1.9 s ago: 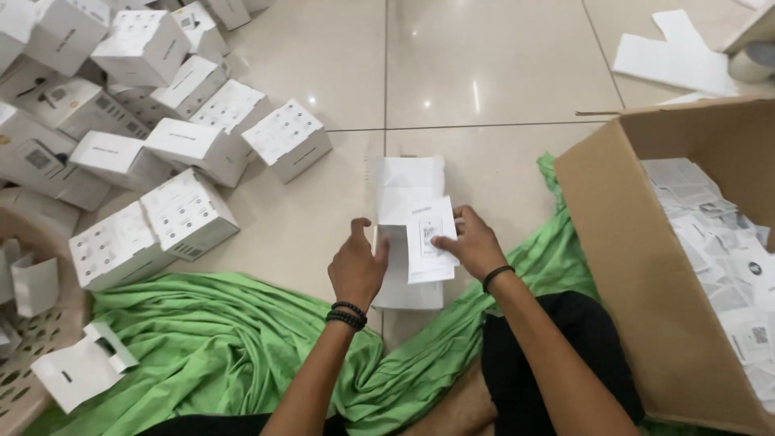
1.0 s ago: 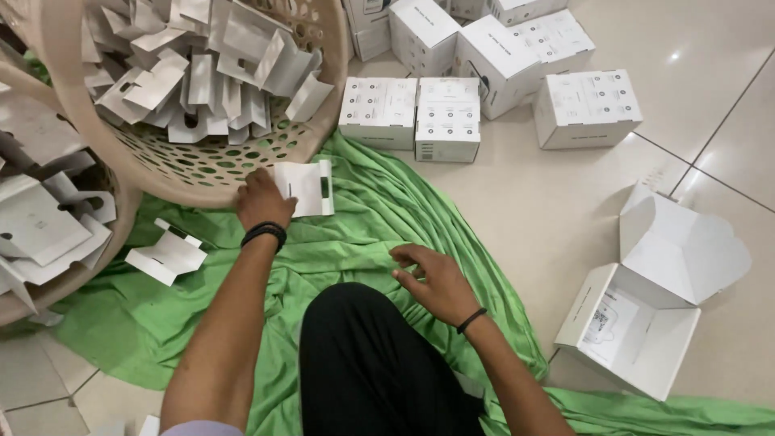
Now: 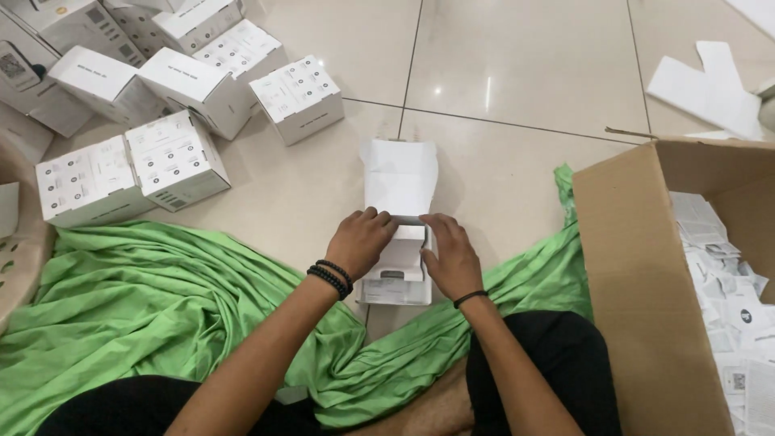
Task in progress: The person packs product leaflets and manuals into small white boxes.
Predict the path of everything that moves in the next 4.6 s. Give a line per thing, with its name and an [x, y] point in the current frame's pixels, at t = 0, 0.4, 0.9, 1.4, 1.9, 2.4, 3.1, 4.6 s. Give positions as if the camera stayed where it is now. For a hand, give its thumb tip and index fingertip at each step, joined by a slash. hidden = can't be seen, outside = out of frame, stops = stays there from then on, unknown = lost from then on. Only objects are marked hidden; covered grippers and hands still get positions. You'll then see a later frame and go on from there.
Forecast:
folded white cardboard insert with round hole: hidden hidden outside outside outside outside [379, 196] [396, 243]
left hand: [376, 238]/[387, 230] [304, 224]/[312, 214] outside outside outside outside [350, 216]/[370, 212] [379, 275]/[366, 219]
right hand: [424, 253]/[424, 219] [329, 240]/[324, 214] outside outside outside outside [416, 226]/[412, 180] [435, 270]/[408, 241]

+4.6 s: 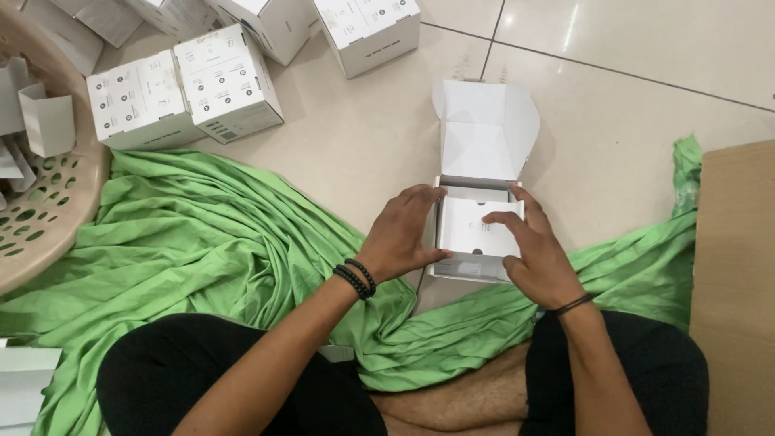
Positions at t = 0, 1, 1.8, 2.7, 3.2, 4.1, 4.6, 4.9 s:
small white product box: [477, 218] [478, 190] [467, 228] [482, 211] [507, 194] hidden hidden hidden
small white product box: [369, 31] [369, 31] [369, 31] [369, 31] [369, 31] [380, 30] [422, 142] [444, 204]
folded white cardboard insert with round hole: [478, 228] [471, 206] hidden hidden hidden hidden hidden hidden
left hand: [447, 256]/[441, 189] [416, 101]/[437, 98] [435, 204]/[422, 181] [435, 184]/[436, 156] [457, 227]/[459, 167] [412, 140]/[396, 106] [415, 158]/[394, 107] [432, 217]/[409, 154]
right hand: [514, 260]/[487, 222] [602, 125]/[540, 131] [520, 215]/[512, 200] [532, 216]/[540, 196] [523, 240]/[554, 184] [471, 165]/[495, 124] [468, 216]/[491, 178] [474, 211]/[488, 190]

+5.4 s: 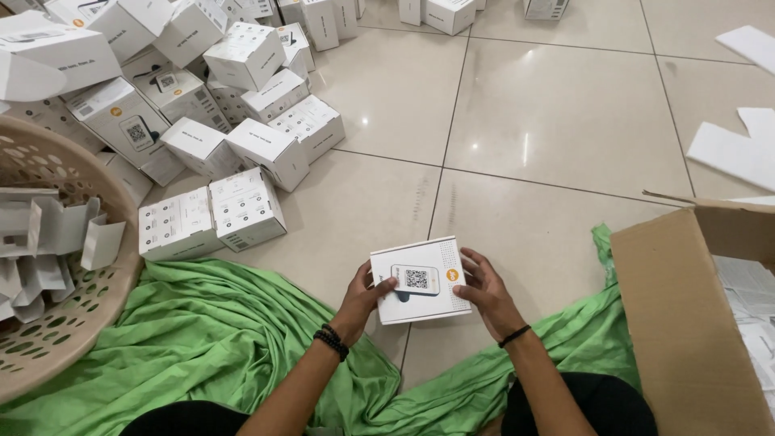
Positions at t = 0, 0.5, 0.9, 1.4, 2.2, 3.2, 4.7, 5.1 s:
small white product box: [419, 280] [425, 271] [409, 269] [450, 275] stops
leaflets with QR code: hidden hidden hidden hidden outside outside [500, 252] [466, 266]
left hand: [396, 280]/[378, 260] [395, 251]/[408, 250] [417, 274]/[420, 236] [528, 283]/[530, 238] outside/[771, 322] outside [482, 254]/[476, 259] [442, 260]/[459, 264]
right hand: [454, 291]/[462, 252] [502, 253]/[502, 245] [441, 309]/[455, 282] [611, 317]/[627, 314] outside outside [535, 248]/[535, 242] [478, 257]/[486, 259]

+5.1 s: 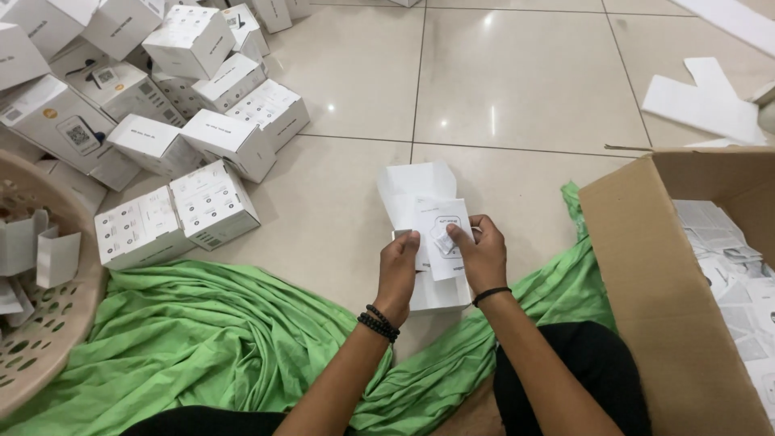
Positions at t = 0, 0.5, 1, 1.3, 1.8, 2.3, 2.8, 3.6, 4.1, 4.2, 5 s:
leaflets with QR code: [438, 236] [432, 263] [419, 287] [419, 287] [419, 287] [419, 287] [419, 287] [419, 287] [419, 287] [419, 287] hidden
slotted white cardboard insert: [18, 246] [18, 246] [18, 246] [18, 246] [194, 195] [399, 247] [302, 232] [414, 244] [426, 266] [418, 267] [418, 267]
folded white cardboard insert: [57, 258] [57, 258] [57, 258] [65, 248] [208, 246] [384, 271] [203, 255] [49, 269] stops
left hand: [415, 233]/[432, 236] [310, 246]/[304, 241] [91, 309]/[68, 301] [91, 278]/[83, 262] [180, 272]/[184, 272] [368, 298]/[376, 297] [180, 299]/[189, 299] [391, 241]/[391, 216] [405, 253]/[409, 247] [372, 264]/[378, 250] outside
right hand: [449, 226]/[458, 228] [399, 247]/[405, 225] [155, 328]/[153, 319] [163, 326]/[162, 319] [315, 261]/[312, 245] [430, 278]/[427, 251] [346, 247]/[342, 250] [478, 278]/[478, 261] [466, 265]/[466, 257] [427, 266]/[426, 261] outside

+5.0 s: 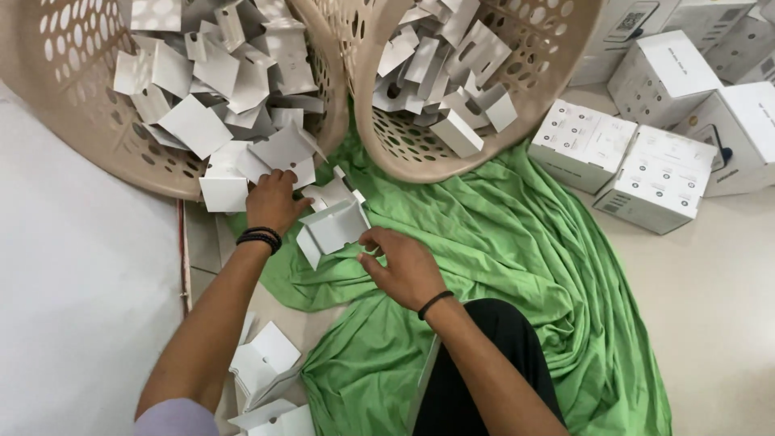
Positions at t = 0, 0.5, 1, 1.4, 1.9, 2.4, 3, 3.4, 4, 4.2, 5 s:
folded white cardboard insert with round hole: [332, 230] [332, 230] [398, 207] [725, 337] outside outside outside outside outside outside hidden
left hand: [305, 199]/[291, 183] [310, 198]/[308, 190] [371, 211]/[369, 207] [712, 381]/[737, 369] outside outside outside outside outside outside outside
right hand: [362, 257]/[366, 243] [405, 248]/[410, 235] [473, 244]/[470, 232] [769, 358]/outside outside outside outside outside outside outside outside

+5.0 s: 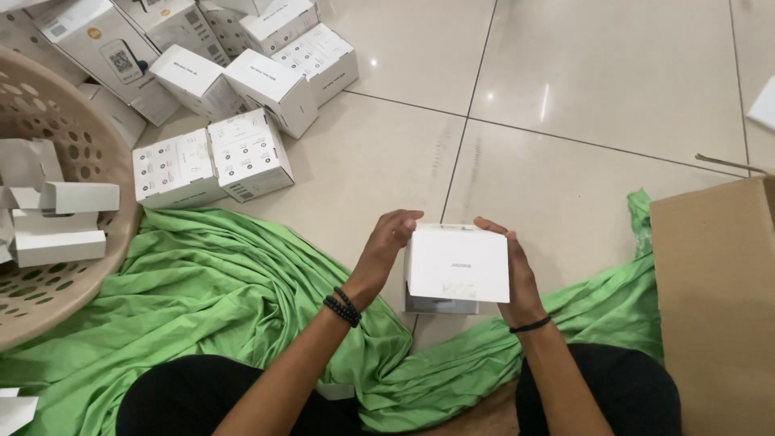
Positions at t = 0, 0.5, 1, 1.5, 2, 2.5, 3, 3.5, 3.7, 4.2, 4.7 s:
small white product box: [457, 266] [457, 282] [460, 287] [457, 289] [443, 246] [459, 258] [458, 267] [450, 272] [459, 267] [495, 218] hidden
left hand: [403, 218]/[418, 215] [413, 242]/[426, 232] [430, 243]/[435, 235] [437, 250]/[434, 239] [422, 278]/[404, 243] [424, 251]/[413, 236] [418, 254]/[412, 247] [425, 259]/[407, 248] [431, 272]/[421, 233] [410, 243]/[405, 221] [329, 122]/[308, 78]
right hand: [511, 232]/[478, 223] [506, 263]/[479, 240] [491, 263]/[477, 247] [494, 258]/[478, 245] [465, 286]/[485, 237] [495, 263]/[505, 234] [497, 268]/[510, 239] [482, 263]/[491, 254] [471, 279]/[487, 246] [452, 279]/[466, 248] [431, 211]/[457, 162]

